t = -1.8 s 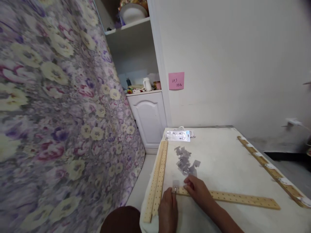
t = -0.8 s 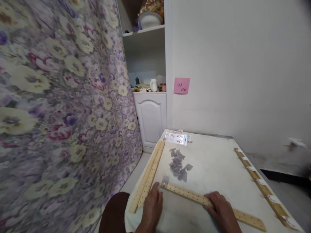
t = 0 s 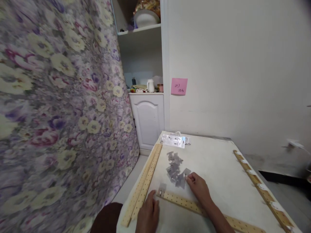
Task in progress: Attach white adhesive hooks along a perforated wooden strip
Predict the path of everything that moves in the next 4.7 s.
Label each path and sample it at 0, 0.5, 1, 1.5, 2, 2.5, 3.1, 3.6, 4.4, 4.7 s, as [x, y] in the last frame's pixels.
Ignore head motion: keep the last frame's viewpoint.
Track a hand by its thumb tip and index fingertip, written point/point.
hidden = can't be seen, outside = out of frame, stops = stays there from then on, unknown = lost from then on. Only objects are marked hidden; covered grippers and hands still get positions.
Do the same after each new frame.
perforated wooden strip: [204, 210] [204, 210] [204, 210] [204, 210] [204, 210] [204, 210] [204, 210] [207, 216] [208, 223] [206, 223]
clear adhesive hook: [187, 173] [188, 175] [202, 180] [197, 185] [194, 185] [192, 184] [186, 197] [176, 206] [178, 207] [179, 207]
clear adhesive hook: [181, 182] [188, 183] stops
clear adhesive hook: [188, 173] [189, 174] [203, 179] [200, 182] [199, 182] [197, 183] [200, 181] stops
left hand: [157, 200]/[156, 192] [156, 200]/[156, 192] [157, 201]/[156, 192] [194, 196]/[192, 196] [194, 193]/[194, 196] [190, 190]/[190, 197] [181, 206]/[182, 212] [172, 219]/[173, 226] [174, 220]/[176, 226] [174, 220]/[176, 226]
right hand: [188, 177]/[189, 182] [195, 177]/[197, 183] [209, 182]/[209, 188] [206, 184]/[205, 190] [204, 184]/[203, 190] [203, 184]/[203, 190] [203, 195]/[203, 196] [202, 218]/[201, 213] [191, 209]/[187, 205] [187, 209]/[183, 201]

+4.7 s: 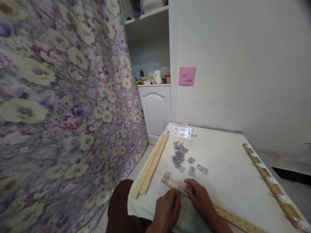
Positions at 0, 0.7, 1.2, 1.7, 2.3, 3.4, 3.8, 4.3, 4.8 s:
clear adhesive hook: [181, 188] [176, 184] stops
left hand: [176, 198]/[177, 202] [172, 190]/[174, 193] [173, 190]/[174, 194] [173, 190]/[174, 194] [173, 189]/[174, 192] [172, 189]/[173, 188] stops
right hand: [188, 190]/[184, 183] [180, 180]/[178, 179] [180, 180]/[178, 179] [179, 180]/[178, 178] [181, 179]/[178, 177] [181, 179]/[178, 177] [181, 179]/[178, 177] [181, 180]/[178, 177] [179, 180]/[178, 176]

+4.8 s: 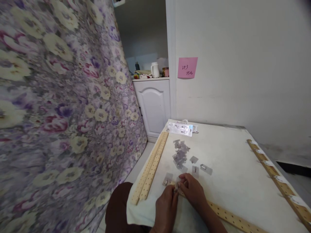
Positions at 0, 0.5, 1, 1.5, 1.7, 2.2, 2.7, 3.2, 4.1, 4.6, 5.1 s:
left hand: [176, 192]/[177, 192] [174, 194]/[175, 195] [175, 193]/[177, 191] [176, 191]/[178, 192] [176, 192]/[177, 191] [174, 197]/[178, 194] [174, 200]/[179, 190] [174, 200]/[179, 190] stops

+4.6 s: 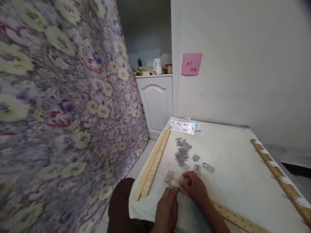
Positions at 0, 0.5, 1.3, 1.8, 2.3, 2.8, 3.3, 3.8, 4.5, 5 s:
perforated wooden strip: [212, 205] [212, 205] [206, 199] [199, 192] stops
clear adhesive hook: [181, 183] [180, 183] [174, 171] stops
clear adhesive hook: [197, 168] [197, 168] [197, 168] [197, 168] [196, 169] [195, 168] [198, 180] [188, 183] [188, 189] [185, 180]
left hand: [175, 199]/[180, 189] [175, 199]/[181, 189] [176, 199]/[181, 199] [176, 200]/[181, 200] [176, 200]/[181, 198] [175, 200]/[181, 199] [186, 199]/[189, 197] [190, 186]/[192, 188] [187, 191]/[184, 191] [181, 188]/[181, 189]
right hand: [183, 183]/[184, 177] [183, 183]/[183, 176] [202, 199]/[202, 197] [191, 190]/[192, 188] [202, 169]/[200, 167] [197, 168]/[197, 170] [198, 181]/[197, 181] [193, 191]/[186, 189] [194, 189]/[191, 183] [191, 178]/[187, 176]

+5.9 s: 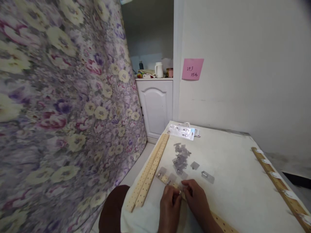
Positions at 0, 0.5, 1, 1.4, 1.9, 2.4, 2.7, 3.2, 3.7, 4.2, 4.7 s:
right hand: [188, 190]/[183, 184] [188, 190]/[183, 184] [187, 191]/[183, 187] [187, 191]/[183, 188] [187, 191]/[183, 188] [188, 192]/[183, 188] [187, 191]/[184, 188] [187, 191]/[184, 188] [187, 191]/[184, 187] [187, 191]/[184, 187] [186, 191]/[183, 190]

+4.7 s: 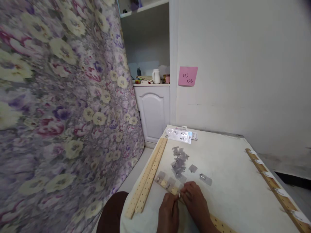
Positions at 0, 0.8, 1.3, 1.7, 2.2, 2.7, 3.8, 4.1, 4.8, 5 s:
clear adhesive hook: [206, 179] [206, 179] [206, 179] [205, 178] [205, 176] [200, 193] [193, 198] stops
left hand: [177, 200]/[183, 196] [175, 200]/[177, 201] [175, 200]/[178, 202] [176, 199]/[178, 202] [176, 198]/[178, 202] [188, 209]/[187, 207] [191, 208]/[193, 210] [190, 208]/[192, 209] [193, 208]/[197, 209] [193, 208]/[197, 208]
right hand: [185, 194]/[183, 194] [196, 212]/[195, 204] [194, 208]/[194, 206] [209, 184]/[209, 184] [209, 179]/[209, 178] [203, 187]/[199, 187] [198, 196]/[192, 188] [198, 197]/[192, 187] [197, 201]/[192, 189] [198, 201]/[192, 189]

